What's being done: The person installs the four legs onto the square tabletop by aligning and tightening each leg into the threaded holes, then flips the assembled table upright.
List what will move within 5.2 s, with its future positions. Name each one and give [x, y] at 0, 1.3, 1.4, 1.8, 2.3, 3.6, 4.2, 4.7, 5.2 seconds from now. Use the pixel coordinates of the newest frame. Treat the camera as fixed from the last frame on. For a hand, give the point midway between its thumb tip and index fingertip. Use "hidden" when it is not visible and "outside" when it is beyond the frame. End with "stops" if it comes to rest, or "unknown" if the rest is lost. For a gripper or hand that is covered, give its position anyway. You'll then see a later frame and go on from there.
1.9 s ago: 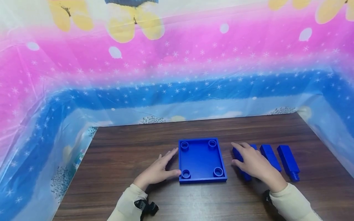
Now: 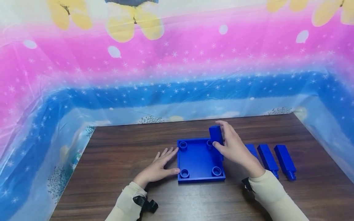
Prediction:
blue square table leg: [217, 142] [192, 133] [191, 133] [186, 133] [184, 136] stops
right hand: [210, 131] [187, 128] [186, 128] [181, 129] [178, 132] [176, 132] stops

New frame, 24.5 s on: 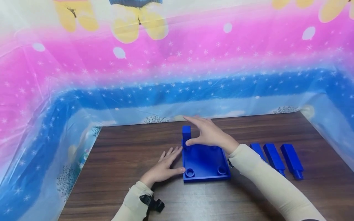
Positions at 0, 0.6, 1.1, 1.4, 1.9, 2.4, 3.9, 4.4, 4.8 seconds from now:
blue square table leg: [259, 157] [259, 157] [259, 157] [259, 157] [259, 157] [259, 157] [258, 163] [256, 158] [250, 154]
right hand: [181, 128] [194, 130] [205, 131] [213, 130] [225, 131] [234, 138] [242, 154] [241, 150] [235, 143]

